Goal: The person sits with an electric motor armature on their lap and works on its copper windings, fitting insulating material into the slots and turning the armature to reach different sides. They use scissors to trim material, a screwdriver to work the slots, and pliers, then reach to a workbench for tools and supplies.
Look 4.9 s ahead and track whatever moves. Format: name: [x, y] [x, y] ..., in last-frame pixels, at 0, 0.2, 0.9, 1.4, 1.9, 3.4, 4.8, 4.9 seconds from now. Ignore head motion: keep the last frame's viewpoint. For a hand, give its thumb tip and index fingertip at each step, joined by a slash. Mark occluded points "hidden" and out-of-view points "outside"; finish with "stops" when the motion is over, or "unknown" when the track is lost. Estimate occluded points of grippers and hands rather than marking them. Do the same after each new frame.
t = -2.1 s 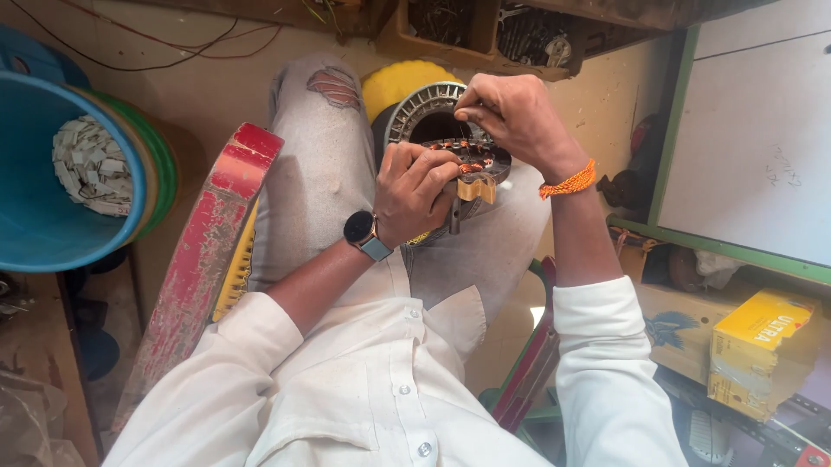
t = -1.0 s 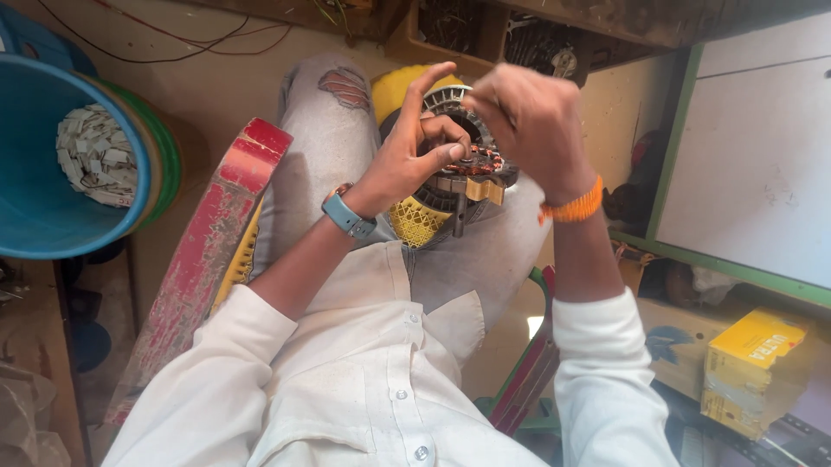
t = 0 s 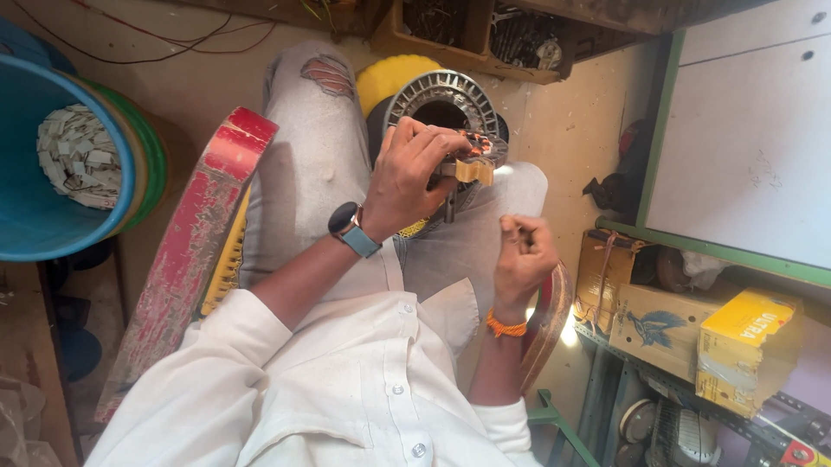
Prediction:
thin copper wire strand: [488, 195] [499, 171] [472, 109] [463, 180] [459, 180] [477, 110] [470, 192] [463, 197]
left hand: [449, 176]/[466, 147] [447, 168]/[464, 143] [458, 139]/[442, 58] [457, 150]/[474, 96] [458, 146]/[465, 110] [462, 174]/[463, 140] [460, 147]/[484, 104] [464, 161]/[482, 115]
right hand: [504, 215]/[507, 222] [516, 181]/[527, 181] [465, 84]/[480, 82] [465, 195]/[476, 196] [451, 201]/[454, 213] [478, 82]/[478, 81] [478, 223]/[475, 227] [462, 226]/[463, 231]

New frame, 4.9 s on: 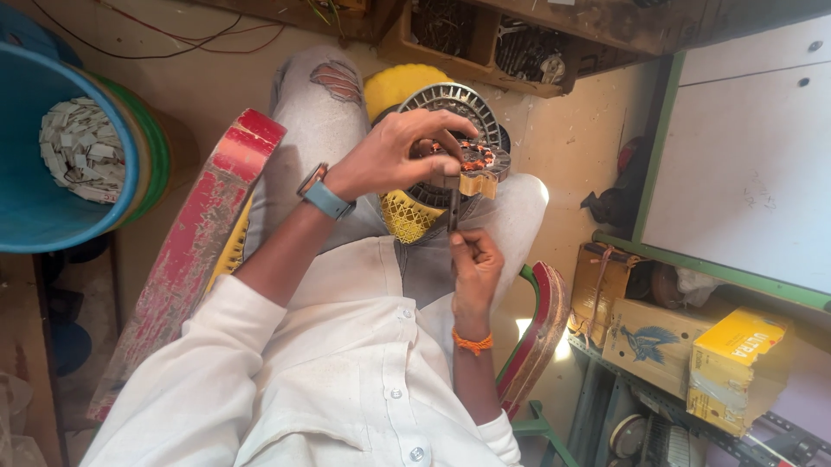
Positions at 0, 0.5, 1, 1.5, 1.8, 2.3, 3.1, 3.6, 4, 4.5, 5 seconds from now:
thin copper wire strand: [456, 208] [491, 197] [472, 132] [471, 135] [465, 188] [457, 197] [490, 165] [467, 127] [467, 113] [468, 173] [463, 186]
left hand: [458, 172]/[476, 129] [445, 182]/[464, 156] [449, 178]/[466, 156] [463, 156]/[458, 65] [450, 161]/[475, 91] [456, 164]/[478, 122] [445, 181]/[456, 153] [445, 186]/[456, 165] [437, 141]/[428, 66] [441, 157]/[470, 83] [446, 156]/[464, 71]
right hand: [454, 235]/[455, 240] [507, 212]/[510, 212] [474, 114]/[484, 111] [477, 122]/[493, 119] [472, 199]/[483, 195] [454, 216]/[456, 224] [501, 167]/[510, 169] [464, 105]/[477, 99] [466, 81]/[476, 83] [481, 181]/[489, 185] [471, 202]/[477, 207]

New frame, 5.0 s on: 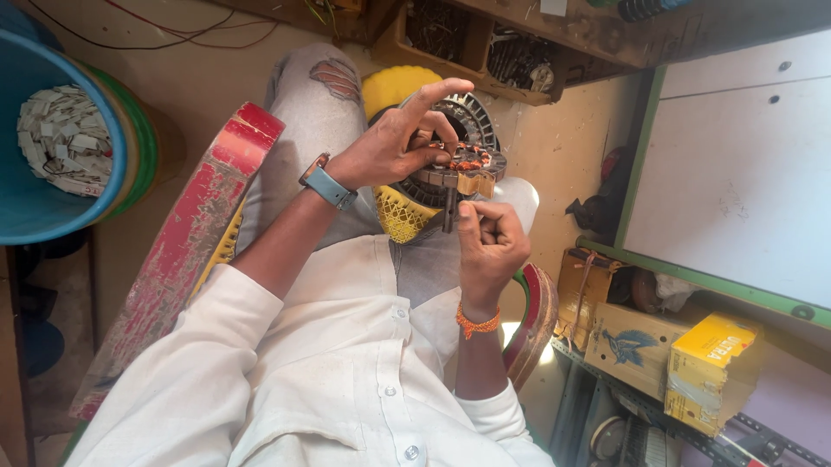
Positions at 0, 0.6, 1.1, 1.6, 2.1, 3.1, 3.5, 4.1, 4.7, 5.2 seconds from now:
thin copper wire strand: [458, 189] [461, 212] [491, 175] [467, 126] [468, 174] [492, 199] [475, 160] [477, 148] [464, 126] [471, 122]
left hand: [442, 160]/[464, 77] [455, 208]/[469, 128] [443, 183]/[459, 157] [458, 209]/[463, 142] [455, 165]/[482, 95] [438, 181]/[465, 160] [440, 183]/[465, 159] [449, 192]/[458, 165] [440, 192]/[456, 157] [459, 147]/[455, 57]
right hand: [467, 206]/[472, 211] [464, 230]/[465, 233] [504, 180]/[509, 184] [463, 105]/[473, 102] [479, 181]/[488, 182] [510, 215]/[515, 212] [482, 155]/[487, 149] [484, 138]/[494, 137] [460, 99]/[474, 95] [476, 97]/[492, 103]

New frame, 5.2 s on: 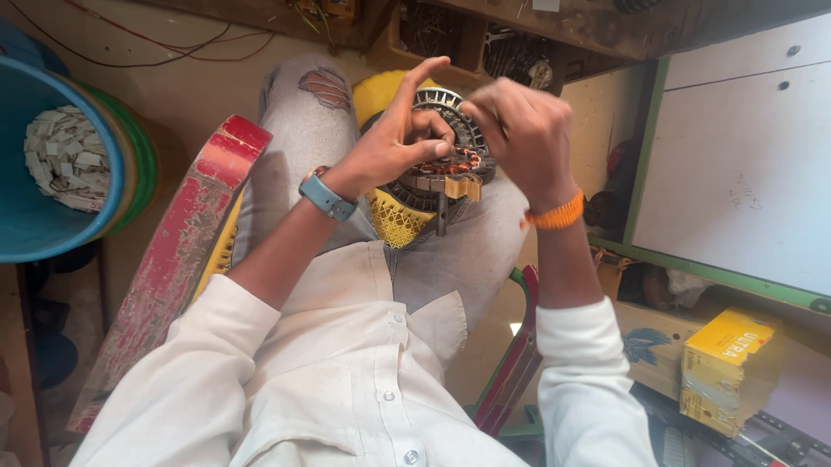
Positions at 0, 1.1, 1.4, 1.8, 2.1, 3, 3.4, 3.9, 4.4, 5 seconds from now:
motor armature with copper windings: [447, 162] [447, 163] [448, 162] [454, 171] [459, 173] [444, 162] [444, 162] [441, 169] [473, 231] [465, 173]
thin copper wire strand: [460, 127] [489, 205] [480, 168] [467, 140] [460, 128] [484, 156] hidden hidden hidden hidden
left hand: [449, 152]/[442, 62] [437, 186]/[455, 156] [436, 182]/[452, 166] [449, 195]/[458, 179] [453, 195]/[467, 171] [415, 113]/[417, 104] [414, 198]/[426, 163] [405, 194]/[430, 179] [423, 239]/[431, 214] [450, 211]/[470, 158]
right hand: [463, 101]/[479, 107] [506, 221]/[514, 229] [496, 158]/[509, 167] [465, 106]/[482, 109] [443, 76]/[462, 77] [548, 196]/[544, 201] [533, 190]/[498, 193] [501, 183]/[463, 178] [491, 278]/[487, 249] [461, 221]/[473, 190]

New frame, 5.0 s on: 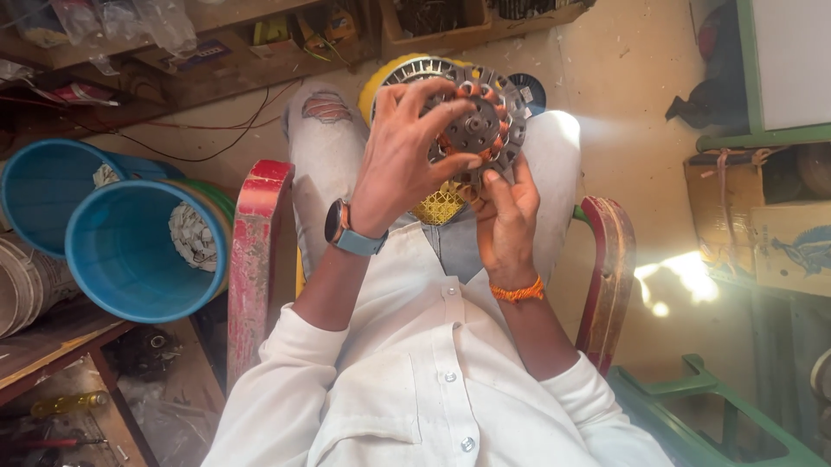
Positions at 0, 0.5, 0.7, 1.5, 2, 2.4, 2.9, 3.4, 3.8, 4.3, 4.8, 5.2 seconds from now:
motor armature with copper windings: [470, 125] [439, 140] [438, 144] [438, 163] [442, 139] stops
thin copper wire strand: hidden hidden hidden [472, 126] [467, 135] [494, 88] [484, 97] [472, 81] [451, 85] [461, 65] [457, 46] [503, 26]
left hand: [472, 167]/[469, 108] [465, 154]/[460, 146] [446, 143]/[439, 136] [494, 85]/[491, 81] [457, 172]/[459, 143] [461, 125]/[469, 126] [447, 28]/[459, 40] outside/[469, 7] [477, 1]/[480, 11] outside [456, 27]/[455, 5] [472, 49]/[484, 55]
right hand: [490, 173]/[497, 139] [450, 188]/[465, 156] [469, 192]/[479, 171] [453, 154]/[456, 139] [473, 104]/[469, 108] [531, 25]/[530, 31] [521, 141]/[515, 147] [498, 133]/[487, 135] [447, 116]/[444, 115] [456, 100]/[446, 111] [475, 37]/[465, 47] outside

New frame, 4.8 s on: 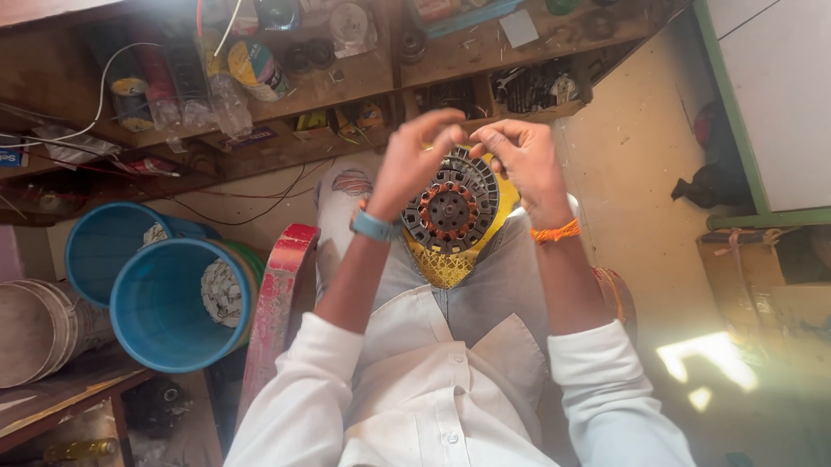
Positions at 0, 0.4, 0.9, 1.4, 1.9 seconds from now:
thin copper wire strand: [467, 137] [506, 122] [461, 113] [475, 109] [481, 124]
left hand: [466, 123]/[466, 107] [481, 139]/[492, 144] [457, 117]/[468, 127] [470, 96]/[481, 106] [476, 99]/[481, 109]
right hand: [483, 131]/[475, 138] [540, 71]/[529, 81] unknown

